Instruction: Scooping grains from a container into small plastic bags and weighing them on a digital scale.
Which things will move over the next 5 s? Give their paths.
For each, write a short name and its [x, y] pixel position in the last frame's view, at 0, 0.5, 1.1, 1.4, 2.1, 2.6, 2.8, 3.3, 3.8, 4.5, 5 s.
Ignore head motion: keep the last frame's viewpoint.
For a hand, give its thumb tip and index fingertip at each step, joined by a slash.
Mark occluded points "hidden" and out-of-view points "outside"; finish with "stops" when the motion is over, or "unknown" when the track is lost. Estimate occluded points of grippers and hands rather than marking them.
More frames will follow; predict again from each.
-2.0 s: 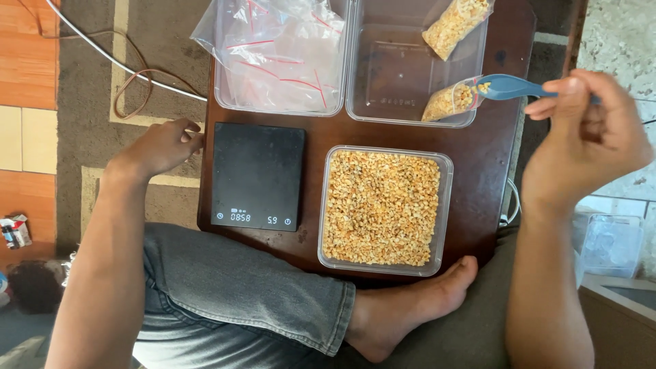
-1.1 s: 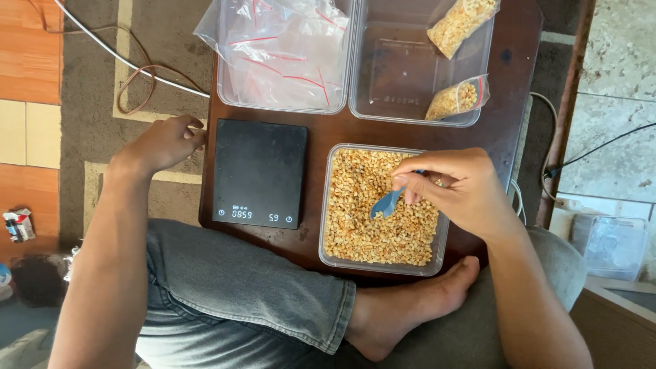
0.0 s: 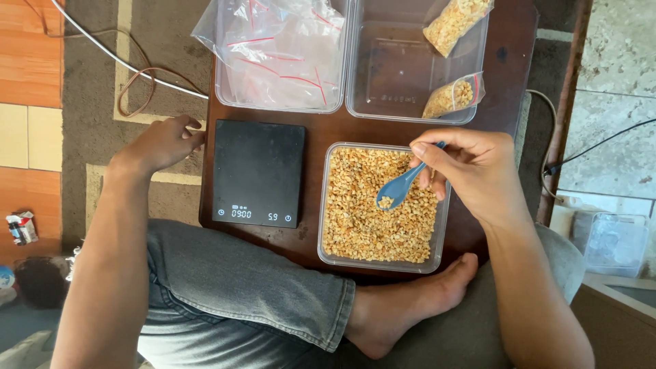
blue plastic spoon: [407, 178] [442, 154] [511, 87] [409, 172] [401, 192] [409, 184] [424, 175] [510, 94] [407, 177] [389, 190] [393, 201]
right hand: [419, 151]/[415, 145] [472, 119]/[469, 111] [541, 91]/[543, 89] [434, 152]/[433, 141] [416, 166]/[412, 159] [424, 155]/[420, 146] [449, 140]/[445, 129] [554, 80]/[555, 76] [427, 156]/[428, 145] [400, 172]/[393, 166] [402, 172]/[395, 167]

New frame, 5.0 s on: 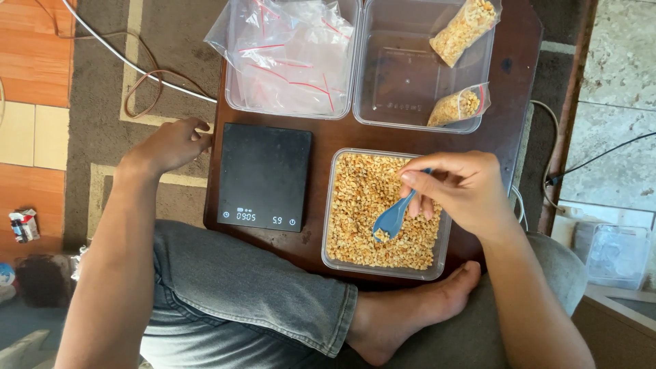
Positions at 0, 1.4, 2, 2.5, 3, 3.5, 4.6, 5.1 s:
blue plastic spoon: [399, 208] [524, 97] [388, 207] [396, 215] [509, 117] [526, 101] [392, 203] [502, 113]
right hand: [409, 180]/[402, 175] [559, 96]/[563, 94] [396, 188]/[383, 183] [406, 189]/[396, 183] [567, 90]/[562, 83] [582, 93]/[584, 88] [401, 185]/[394, 175] [560, 89]/[556, 77]

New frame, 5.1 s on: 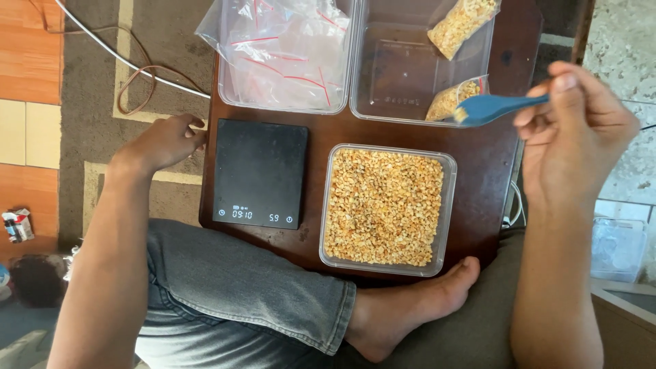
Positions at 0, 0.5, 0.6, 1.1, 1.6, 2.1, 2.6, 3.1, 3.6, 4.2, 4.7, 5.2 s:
blue plastic spoon: [502, 106] [517, 91] [522, 91] [525, 87] [490, 125] [400, 155] [405, 160] [426, 153] [534, 91] [405, 171] [414, 172] [424, 159]
left hand: [201, 138]/[199, 125] [201, 134]/[195, 124] [193, 120]/[182, 117] [409, 338]/[410, 334] [406, 362]/[396, 358] [407, 363]/[396, 358] [405, 365]/[394, 360] [404, 367]/[394, 360] [465, 286]/[477, 269] [408, 364]/[395, 362] stops
right hand: [561, 80]/[557, 67] [533, 98]/[557, 78] [549, 98]/[572, 72] [559, 80]/[614, 49] [545, 122]/[556, 116] [425, 153]/[427, 151] [431, 146]/[438, 140] [463, 129]/[467, 127] [585, 86]/[598, 90] [429, 163]/[430, 150] [439, 149]/[443, 142] [455, 136]/[457, 129]

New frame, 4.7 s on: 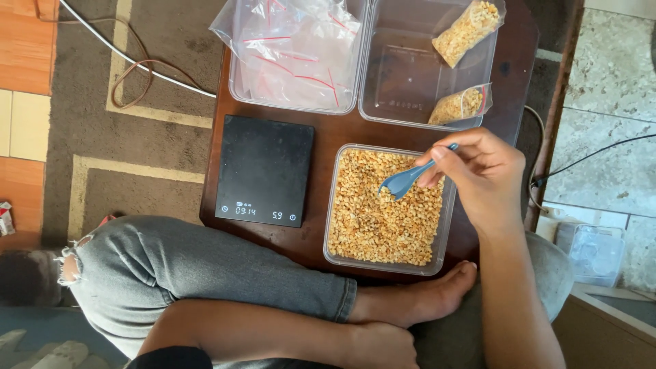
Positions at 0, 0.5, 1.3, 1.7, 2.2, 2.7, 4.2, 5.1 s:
blue plastic spoon: [412, 175] [421, 163] [512, 102] [403, 177] [405, 187] [425, 174] [397, 183] [499, 120]
left hand: [396, 366]/[385, 363] [396, 368]/[383, 360] [450, 299]/[475, 283] [397, 366]/[385, 365] [396, 365]/[384, 363] [449, 286]/[464, 275] [463, 285]/[478, 287] outside/[381, 366]
right hand: [436, 154]/[440, 147] [451, 142]/[453, 135] [534, 116]/[550, 119] [422, 164]/[425, 154] [426, 162]/[430, 158] [457, 147]/[461, 143] [411, 172]/[413, 164] [551, 110]/[557, 109]

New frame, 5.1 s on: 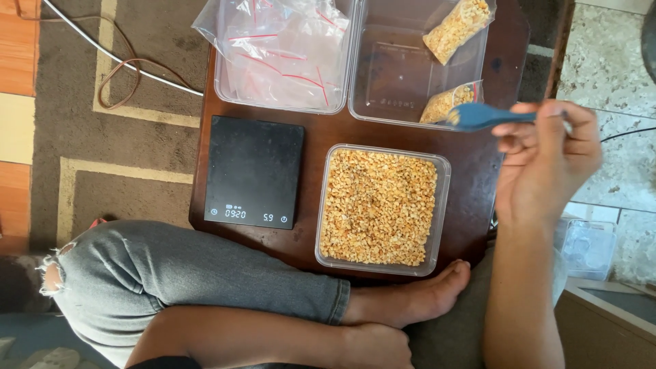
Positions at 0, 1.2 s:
blue plastic spoon: [494, 117] [393, 196]
right hand: [547, 106]/[552, 105] [405, 174]/[403, 164]

